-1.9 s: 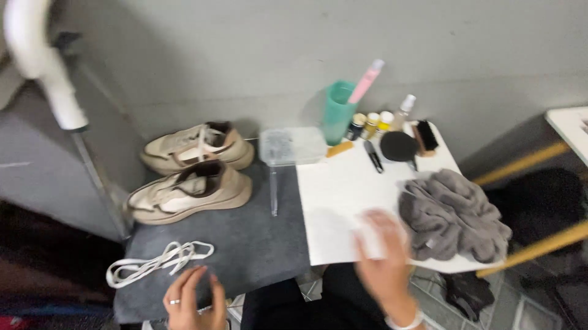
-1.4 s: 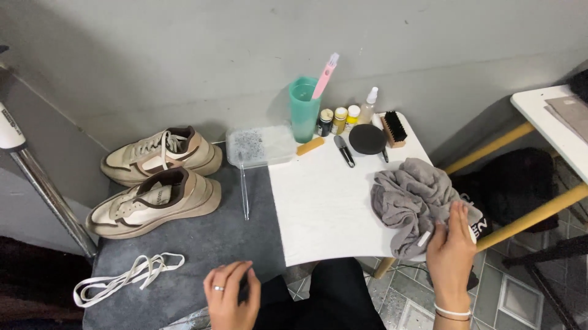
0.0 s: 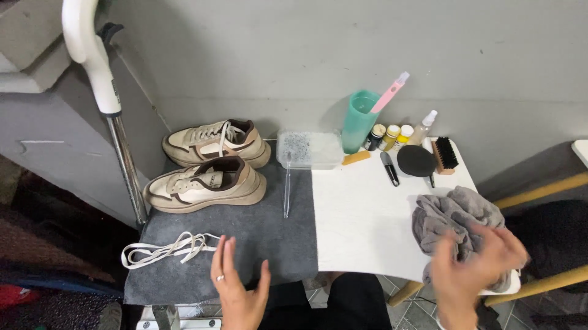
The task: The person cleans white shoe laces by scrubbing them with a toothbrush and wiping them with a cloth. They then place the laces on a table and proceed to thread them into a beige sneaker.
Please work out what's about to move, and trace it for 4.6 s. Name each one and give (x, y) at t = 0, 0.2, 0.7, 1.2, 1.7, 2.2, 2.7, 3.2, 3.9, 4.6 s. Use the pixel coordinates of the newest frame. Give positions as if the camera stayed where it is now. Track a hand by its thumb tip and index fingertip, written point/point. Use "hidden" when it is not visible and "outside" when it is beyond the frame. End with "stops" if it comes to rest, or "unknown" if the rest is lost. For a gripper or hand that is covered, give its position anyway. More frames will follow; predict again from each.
beige sneaker with laces: (217, 144) (217, 144) (216, 142) (216, 141) (214, 140) (241, 110) (342, 194) (353, 200) (354, 216) (355, 215)
sneaker's white shoelace: (216, 134) (216, 134) (216, 134) (216, 134) (206, 130) (245, 102) (354, 208) (359, 214) (357, 229) (357, 226)
left hand: (265, 262)/(229, 242) (272, 263)/(269, 247) (272, 260)/(268, 247) (273, 258)/(271, 248) (273, 259)/(270, 246) (271, 260)/(267, 243) (364, 256)/(332, 213) (332, 240)/(326, 215) (327, 246)/(329, 238) (333, 248)/(334, 231)
right hand: (452, 235)/(471, 225) (343, 190)/(344, 182) (236, 152)/(237, 111) (232, 156)/(229, 116) (220, 152)/(223, 109) (261, 139)/(272, 88) (346, 248)/(403, 230) (335, 273)/(386, 236) (381, 257)/(387, 237) (372, 258)/(376, 252)

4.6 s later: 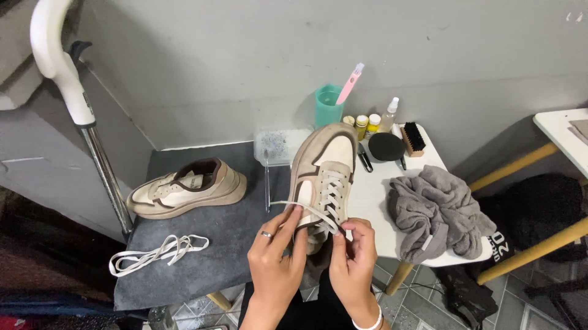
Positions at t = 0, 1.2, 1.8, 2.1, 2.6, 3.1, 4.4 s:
beige sneaker with laces: (323, 197) (312, 200) (313, 199) (314, 198) (307, 198) (288, 194) (311, 198)
sneaker's white shoelace: (326, 206) (313, 214) (313, 218) (311, 215) (306, 214) (292, 212) (317, 209)
left hand: (301, 226)/(299, 209) (278, 223)/(276, 211) (277, 224)/(275, 212) (276, 223)/(273, 212) (268, 225)/(268, 214) (257, 221)/(253, 210) (288, 226)/(290, 221)
right hand: (341, 233)/(344, 227) (354, 240)/(353, 229) (348, 243)/(344, 240) (341, 246)/(347, 225) (326, 243)/(322, 237) (402, 238)/(396, 226) (309, 230)/(306, 228)

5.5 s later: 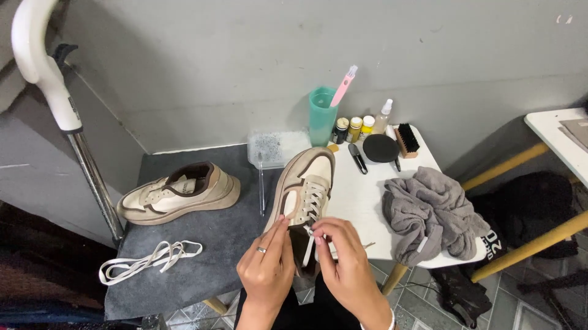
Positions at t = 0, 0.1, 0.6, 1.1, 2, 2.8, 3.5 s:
beige sneaker with laces: (305, 206) (306, 206) (307, 205) (309, 206) (294, 206) (313, 219) (316, 221)
sneaker's white shoelace: (312, 220) (313, 220) (313, 216) (312, 229) (300, 230) (317, 212) (318, 228)
left hand: (284, 228)/(286, 221) (282, 228)/(285, 221) (285, 229)/(287, 222) (280, 231)/(282, 222) (264, 228)/(264, 217) (299, 238)/(293, 227) (296, 244)/(296, 227)
right hand: (317, 239)/(313, 233) (319, 239)/(316, 230) (312, 237)/(310, 226) (317, 258)/(321, 245) outside (331, 228)/(329, 220) (332, 240)/(327, 234)

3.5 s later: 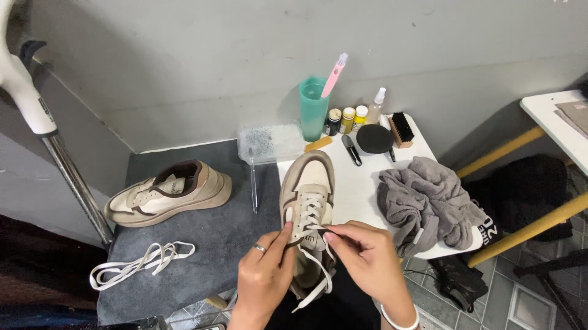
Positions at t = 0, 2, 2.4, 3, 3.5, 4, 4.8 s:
beige sneaker with laces: (309, 218) (325, 219) (310, 214) (309, 222) (303, 222) (288, 219) (285, 223)
sneaker's white shoelace: (311, 225) (327, 211) (313, 212) (310, 212) (305, 211) (287, 206) (286, 204)
right hand: (326, 237)/(321, 230) (347, 224)/(343, 223) (339, 224)/(334, 221) (338, 220)/(335, 221) (328, 214)/(323, 213) (309, 208)/(304, 209) (304, 228)/(307, 212)

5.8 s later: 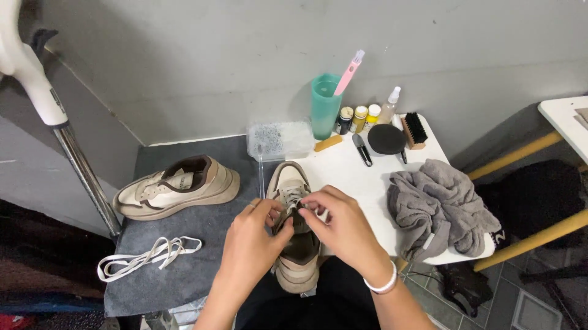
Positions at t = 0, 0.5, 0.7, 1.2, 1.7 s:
sneaker's white shoelace: (297, 201) (291, 199) (285, 202) stops
right hand: (304, 212)/(301, 205) (299, 194)/(291, 192) (294, 204)/(276, 199) (296, 202)/(273, 197) (289, 199)/(275, 199)

